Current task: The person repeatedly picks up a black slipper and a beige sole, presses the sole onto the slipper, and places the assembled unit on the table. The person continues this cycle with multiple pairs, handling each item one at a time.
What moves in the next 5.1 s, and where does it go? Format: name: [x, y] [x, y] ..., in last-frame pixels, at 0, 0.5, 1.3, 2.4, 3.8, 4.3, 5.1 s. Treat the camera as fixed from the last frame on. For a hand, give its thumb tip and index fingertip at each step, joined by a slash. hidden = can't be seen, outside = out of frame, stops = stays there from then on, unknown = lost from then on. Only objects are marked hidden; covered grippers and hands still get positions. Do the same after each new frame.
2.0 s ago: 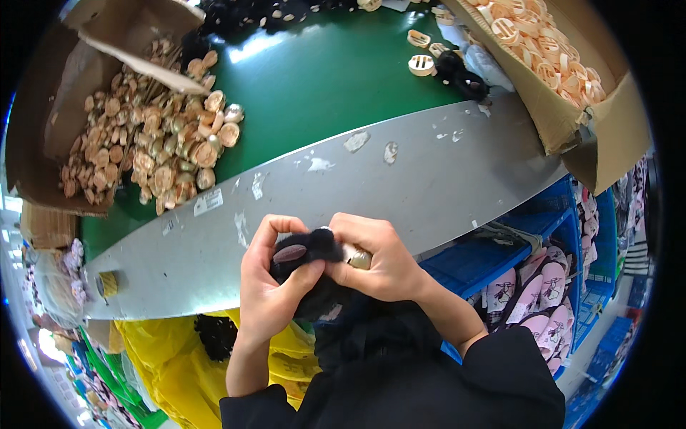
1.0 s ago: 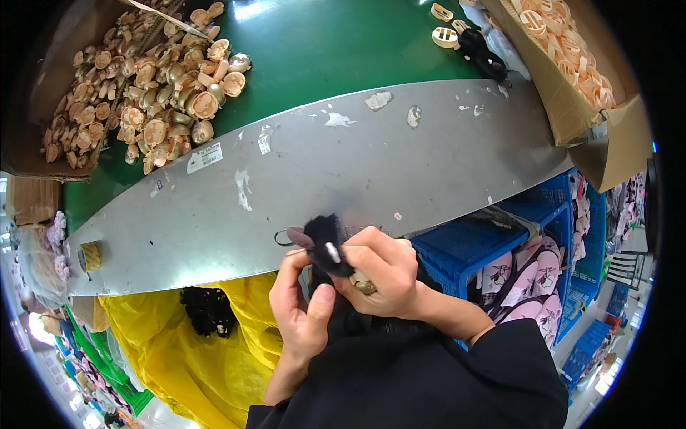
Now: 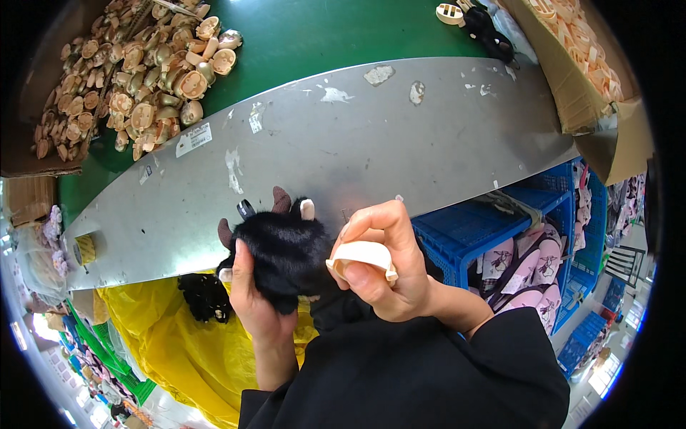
black plush toy with horns: [281, 253] [286, 256] [296, 253] [312, 263] [307, 233] [328, 266] [343, 267]
gold plastic dome shell: [362, 261] [398, 216] [370, 251] [372, 251] [340, 241] [357, 232] [362, 214]
left hand: [228, 247]/[240, 202] [230, 262]/[248, 209] [256, 237]/[278, 199] [283, 249]/[290, 214] [284, 239]/[299, 210] [309, 270]/[323, 234] [331, 287]/[332, 233]
right hand: [340, 273]/[347, 229] [378, 228]/[378, 191] [349, 260]/[343, 225] [349, 261]/[343, 238] [314, 261]/[320, 201] [329, 258]/[335, 229] [335, 237]/[339, 216]

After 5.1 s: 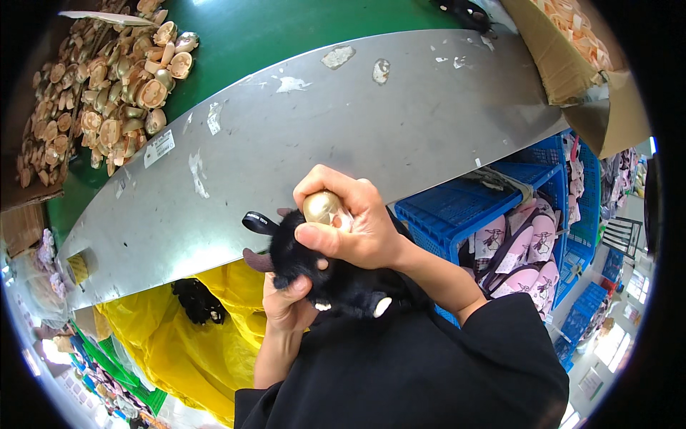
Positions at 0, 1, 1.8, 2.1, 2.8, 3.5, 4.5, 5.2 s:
black plush toy with horns: [311, 266] [287, 241] [294, 222] [289, 217] [288, 222] [295, 256] [316, 313] [334, 309]
gold plastic dome shell: [324, 209] [322, 222] [326, 209] [316, 204] [320, 223] [330, 268] hidden hidden
left hand: [301, 287]/[301, 229] [293, 250]/[286, 226] [311, 229]/[301, 220] [304, 223]/[291, 231] [313, 235]/[293, 218] [312, 273]/[295, 260] [310, 315]/[291, 297] [336, 301]/[315, 304]
right hand: [296, 237]/[301, 213] [304, 231]/[301, 209] [294, 213]/[317, 181] [295, 203]/[302, 174] [325, 224]/[313, 193] [348, 288]/[299, 230] [331, 329]/[333, 311] [347, 333]/[359, 318]

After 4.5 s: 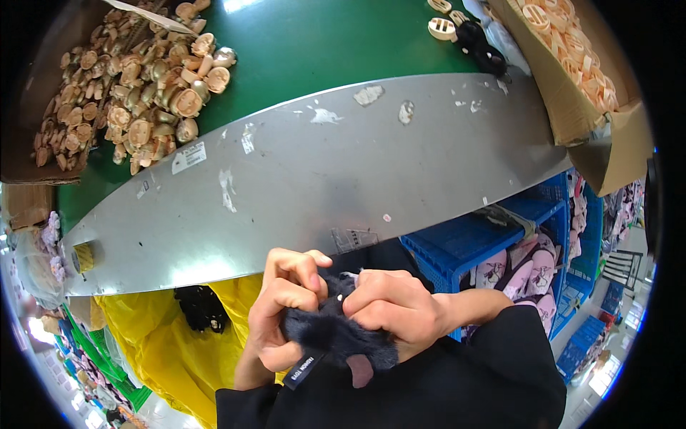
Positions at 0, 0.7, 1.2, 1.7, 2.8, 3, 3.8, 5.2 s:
black plush toy with horns: [334, 327] [349, 325] [347, 319] [315, 303] [319, 292] [318, 288] [321, 274] [314, 261]
left hand: [329, 329]/[313, 311] [351, 319]/[333, 319] [346, 322]/[314, 315] [331, 303]/[288, 300] [340, 294]/[279, 259] [353, 325]/[279, 242] [309, 263]/[297, 242] [324, 271]/[302, 236]
right hand: [346, 343]/[352, 325] [359, 347]/[373, 334] [356, 335]/[365, 316] [331, 301]/[334, 300] [328, 300]/[339, 269] [325, 300]/[316, 245] [321, 285]/[318, 246] [335, 267]/[337, 248]

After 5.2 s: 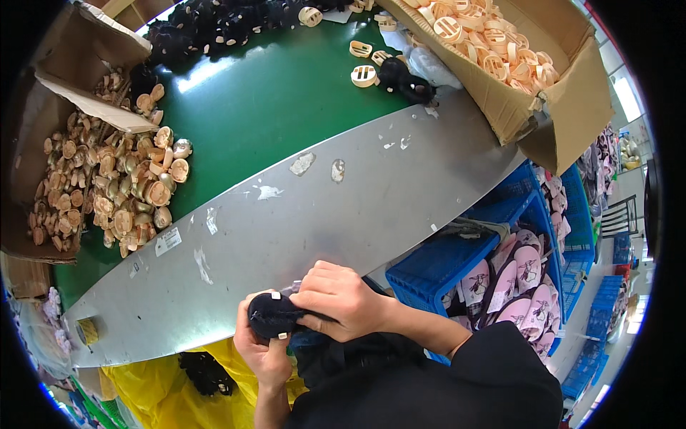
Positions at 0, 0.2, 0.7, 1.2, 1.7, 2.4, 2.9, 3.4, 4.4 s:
black plush toy with horns: [279, 314] [266, 309] [234, 314] [217, 303] [255, 296] [260, 266] [254, 346] [236, 296] [258, 281]
beige slotted plastic disc: [364, 76] [364, 76] [364, 76] [364, 76] [365, 76] [244, 312] [249, 313] [254, 314] hidden
left hand: [287, 321]/[267, 296] [243, 313]/[229, 291] [205, 328]/[201, 298] [229, 330]/[215, 310] [242, 314]/[232, 291] [275, 304]/[251, 296] [284, 323]/[234, 323] [233, 307]/[233, 296] [271, 291]/[266, 294]
right hand: [298, 317]/[294, 301] [349, 280]/[323, 276] unknown

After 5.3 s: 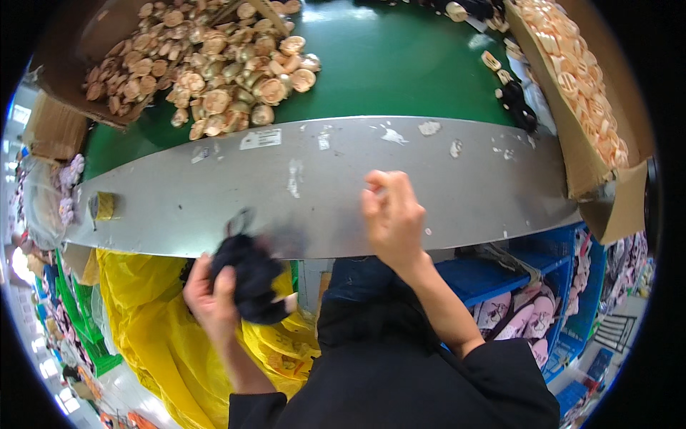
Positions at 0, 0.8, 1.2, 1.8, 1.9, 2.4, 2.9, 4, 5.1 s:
gold plastic dome shell: [179, 117] [179, 117] [198, 125] [494, 186] [490, 189] [465, 211] [429, 239] [410, 241] [411, 256]
black plush toy with horns: [518, 106] [518, 106] [518, 106] [518, 106] [518, 106] [479, 121] [378, 231] [373, 254] [367, 242]
left hand: [230, 267]/[228, 270] [183, 118]/[166, 119] [216, 128]/[192, 103] [377, 220]/[371, 179] [370, 225]/[366, 188] [389, 223]/[394, 185] [372, 237]/[358, 217] [342, 246]/[342, 214] [359, 251]/[358, 229]
right hand: [370, 191]/[373, 182] [434, 220]/[432, 222] [437, 223]/[433, 218] [502, 162]/[490, 167] [509, 129]/[512, 131] [480, 145]/[485, 138] [403, 247]/[402, 217] [387, 237]/[384, 246] [395, 257]/[386, 237]

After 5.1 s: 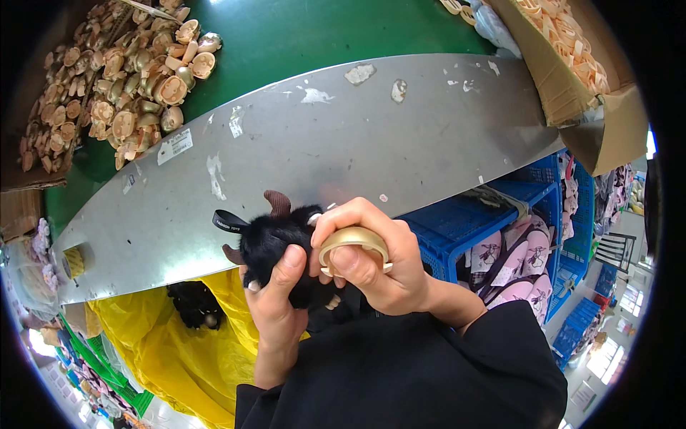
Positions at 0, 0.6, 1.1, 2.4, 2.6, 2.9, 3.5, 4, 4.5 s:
gold plastic dome shell: [355, 249] [351, 241] [350, 231] [358, 245] [346, 247] [365, 240] [344, 248] [317, 247] [345, 222]
black plush toy with horns: [284, 255] [294, 260] [298, 265] [316, 279] [303, 273] [288, 258] [298, 266] [287, 254] [318, 270]
left hand: [291, 255]/[290, 223] [272, 249]/[282, 229] [259, 243]/[296, 226] [318, 306]/[295, 228] [309, 292]/[285, 223] [285, 250]/[274, 215] [302, 265]/[279, 235] [285, 254]/[281, 230] [319, 279]/[317, 240]
right hand: [329, 260]/[316, 234] [337, 247]/[315, 226] [336, 229]/[317, 215] [320, 238]/[320, 232] [311, 239]/[315, 228] [358, 240]/[326, 207] [320, 255]/[331, 218] [297, 273]/[294, 214] [322, 246]/[324, 221]

